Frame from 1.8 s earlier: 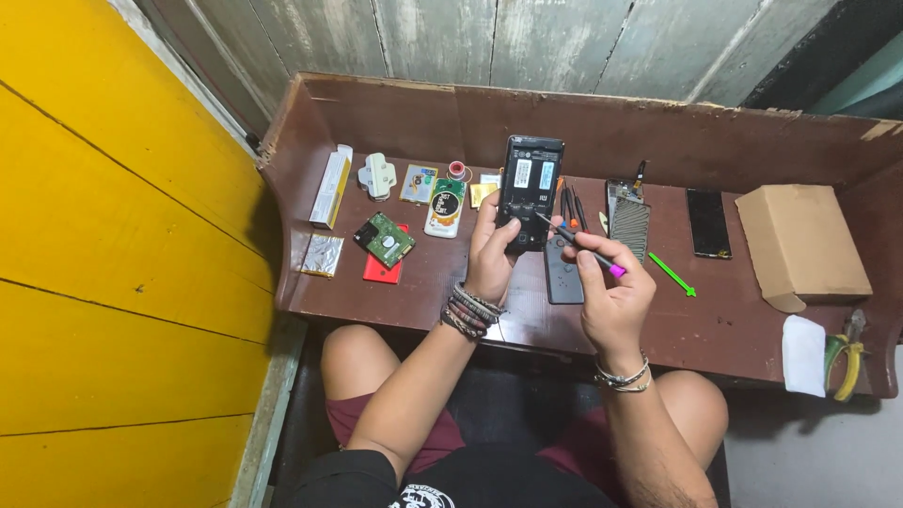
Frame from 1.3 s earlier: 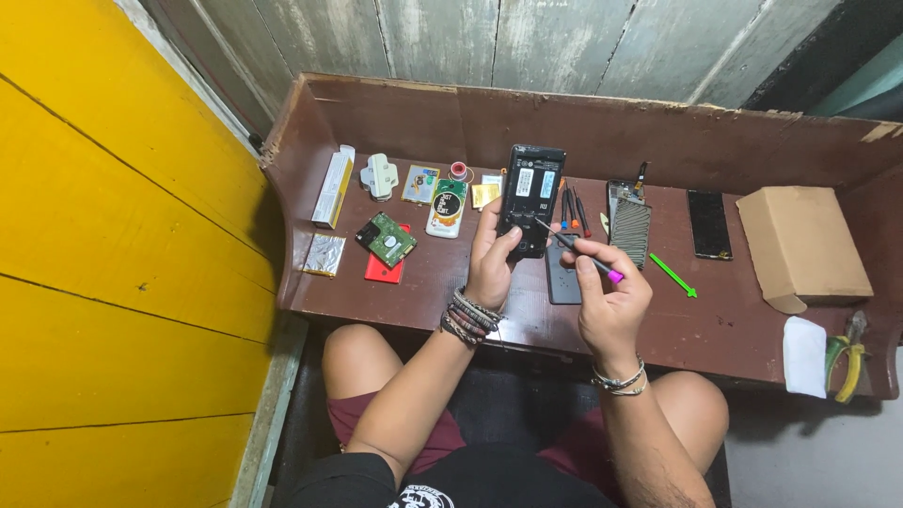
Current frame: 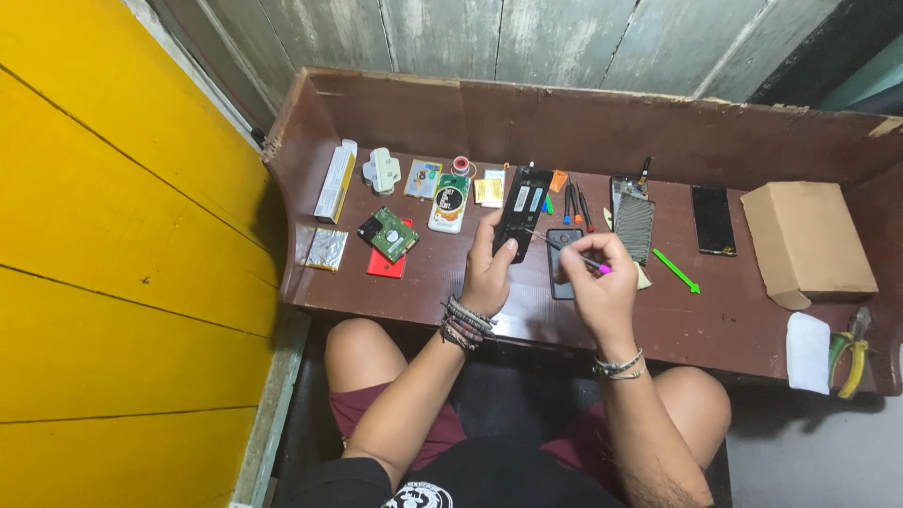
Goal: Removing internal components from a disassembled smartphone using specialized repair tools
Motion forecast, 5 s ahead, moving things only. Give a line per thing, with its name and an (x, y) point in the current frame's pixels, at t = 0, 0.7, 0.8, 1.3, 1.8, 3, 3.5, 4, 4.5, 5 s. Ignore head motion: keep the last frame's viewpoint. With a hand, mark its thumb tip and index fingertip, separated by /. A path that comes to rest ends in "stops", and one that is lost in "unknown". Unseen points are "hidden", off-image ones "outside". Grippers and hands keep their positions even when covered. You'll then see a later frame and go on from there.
black smartphone with exposed back: (522, 212) (502, 200) (503, 200) (494, 193) (491, 186) (522, 217) (527, 217) (525, 221) (486, 212) (487, 210)
precision screwdriver with purple cap: (571, 253) (580, 243) (576, 245) (561, 268) (558, 274) (589, 229) (597, 237) (590, 251) (539, 269) (515, 272)
left hand: (508, 240)/(512, 213) (485, 221)/(489, 195) (486, 222)/(490, 195) (471, 213)/(480, 189) (449, 205)/(474, 184) (483, 226)/(502, 203) (487, 227)/(506, 205) (489, 231)/(507, 208) (458, 226)/(470, 200) (462, 220)/(473, 195)
right hand: (566, 248)/(574, 246) (588, 256)/(592, 246) (580, 261)/(588, 246) (568, 275)/(567, 265) (563, 279)/(560, 271) (590, 243)/(589, 226) (601, 248)/(599, 232) (601, 257)/(589, 243) (540, 276)/(532, 266) (503, 297)/(507, 277)

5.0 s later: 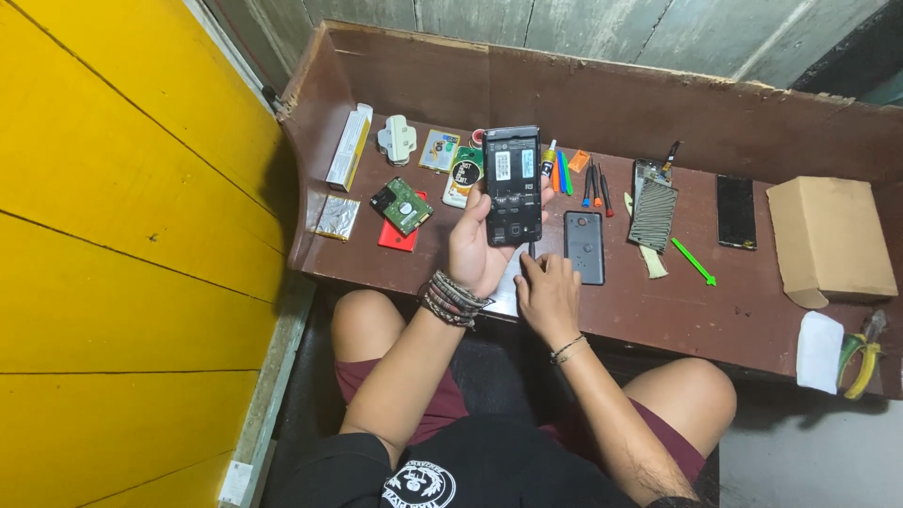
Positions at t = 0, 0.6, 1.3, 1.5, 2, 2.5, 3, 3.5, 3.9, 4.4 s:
black smartphone with exposed back: (512, 186) (501, 224) (516, 243) (525, 238) (554, 224) (554, 227) (554, 228) (537, 218) (573, 262) (535, 195)
left hand: (485, 195)/(498, 169) (480, 199)/(474, 199) (487, 230)/(488, 259) (492, 228)/(488, 193) (516, 216)/(525, 162) (514, 222)/(525, 168) (520, 216)/(516, 173) (512, 214)/(516, 208) (545, 280)/(572, 272) (510, 210)/(513, 204)
right hand: (518, 277)/(523, 258) (528, 266)/(523, 245) (545, 276)/(540, 252) (553, 271)/(551, 244) (584, 265)/(583, 232) (581, 268)/(580, 235) (586, 267)/(584, 236) (577, 260)/(575, 234) (599, 229)/(561, 199) (613, 221)/(569, 194)

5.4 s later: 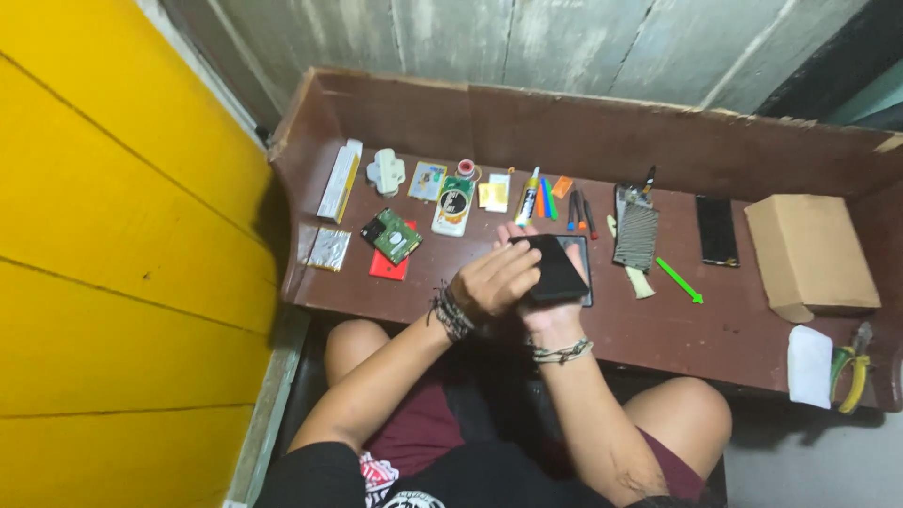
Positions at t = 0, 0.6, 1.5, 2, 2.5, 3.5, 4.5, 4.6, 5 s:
black smartphone with exposed back: (547, 270) (523, 211) (505, 247) (503, 267) (503, 264) (502, 269) (502, 274) (502, 272) (499, 255)
left hand: (529, 281)/(542, 266) (488, 225)/(494, 220) (486, 250)/(483, 243) (485, 260)/(488, 256) (484, 258)/(487, 255) (484, 262)/(487, 258) (484, 264)/(487, 262) (484, 263)/(487, 261) (475, 248)/(478, 243)
right hand: (580, 236)/(532, 218) (574, 234)/(571, 206) (524, 269)/(522, 255) (527, 276)/(521, 273) (528, 272)/(520, 271) (521, 276)/(520, 270) (520, 277)/(520, 271) (519, 274)/(520, 269) (525, 261)/(525, 260)

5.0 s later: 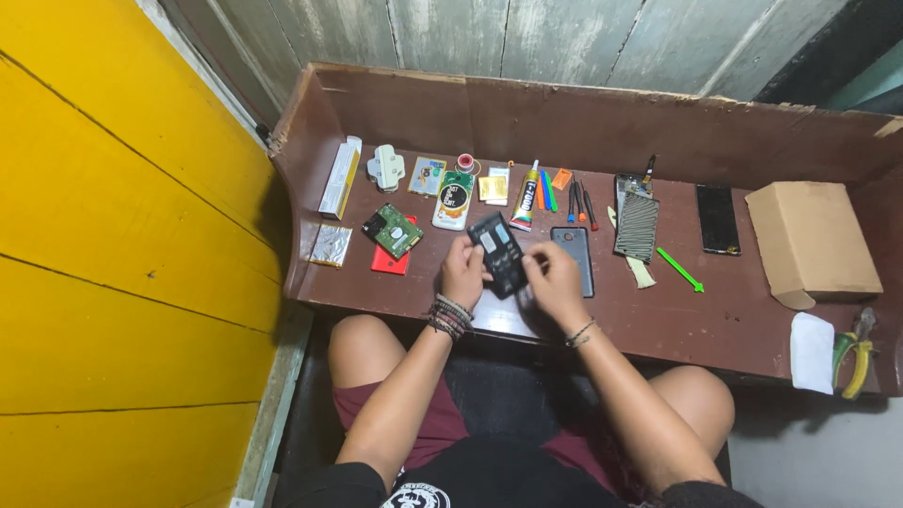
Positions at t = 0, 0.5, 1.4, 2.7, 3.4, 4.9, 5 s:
black smartphone with exposed back: (499, 254) (512, 216) (565, 256) (533, 231) (527, 239) (520, 255) (520, 255)
left hand: (476, 248)/(478, 243) (485, 222)/(486, 220) (548, 273)/(556, 263) (489, 234)/(497, 231) (492, 245)/(493, 240) (487, 263)/(474, 228) (488, 262)/(475, 229)
right hand: (526, 260)/(526, 258) (579, 245)/(573, 231) (605, 229)/(549, 203) (558, 252)/(566, 217) (548, 264)/(557, 228) (542, 273)/(543, 239) (543, 272)/(543, 239)

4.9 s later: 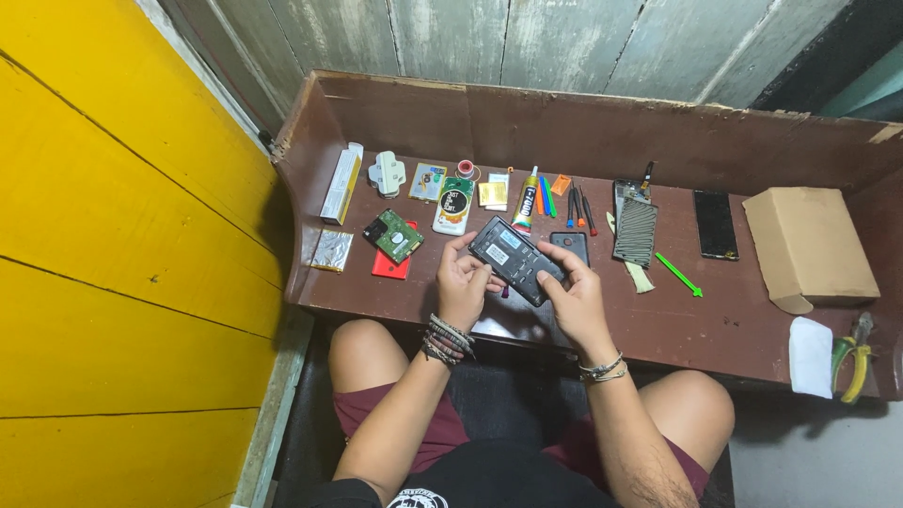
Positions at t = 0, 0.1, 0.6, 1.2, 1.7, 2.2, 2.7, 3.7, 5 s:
black smartphone with exposed back: (518, 261) (518, 261) (519, 260) (520, 259) (520, 257) (499, 270) (491, 269) (494, 275) (528, 291)
left hand: (485, 270)/(472, 235) (486, 268)/(473, 236) (486, 267)/(469, 239) (485, 265)/(470, 234) (486, 266)/(469, 232) (465, 264)/(478, 267) (463, 269)/(469, 265) (462, 273)/(475, 269) (513, 289)/(522, 280)
right hand: (540, 279)/(540, 245) (540, 278)/(540, 245) (546, 269)/(552, 242) (550, 268)/(553, 242) (548, 267)/(553, 239) (516, 274)/(516, 257) (482, 292)/(485, 282) (566, 274)/(572, 273) (562, 267)/(553, 251)

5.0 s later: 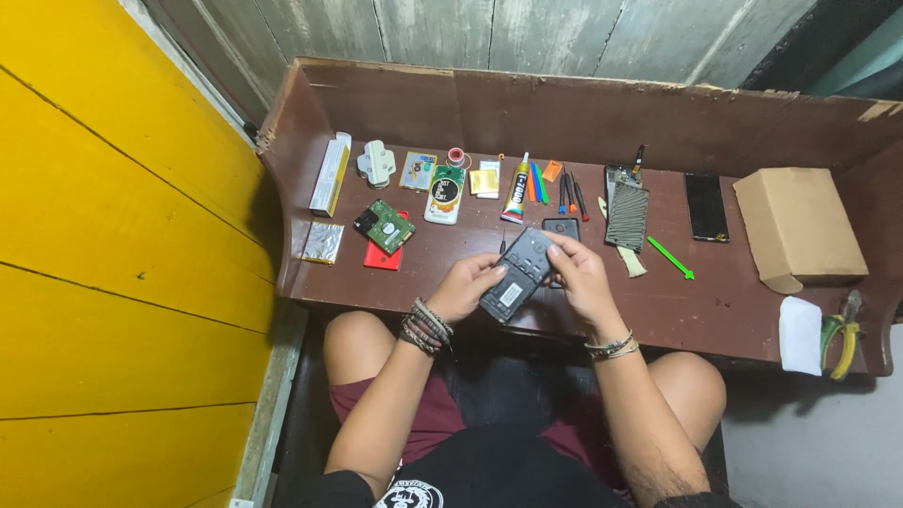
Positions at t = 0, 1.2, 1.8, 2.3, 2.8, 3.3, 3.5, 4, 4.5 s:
black smartphone with exposed back: (519, 274) (547, 217) (518, 219) (521, 204) (512, 209) (517, 212) (515, 207) (539, 216) (524, 196)
left hand: (504, 272)/(512, 264) (507, 217)/(535, 202) (518, 207)/(518, 205) (522, 196)/(522, 194) (515, 206)/(513, 207) (505, 202)/(523, 201) (509, 190)/(520, 175) (552, 235)/(552, 192) (507, 199)/(521, 188)
right hand: (552, 249)/(543, 234) (575, 234)/(572, 201) (531, 222)/(535, 192) (529, 198)/(541, 184) (507, 212)/(532, 184) (517, 206)/(532, 182) (542, 195)/(530, 183) (573, 198)/(527, 185) (577, 193)/(531, 184)

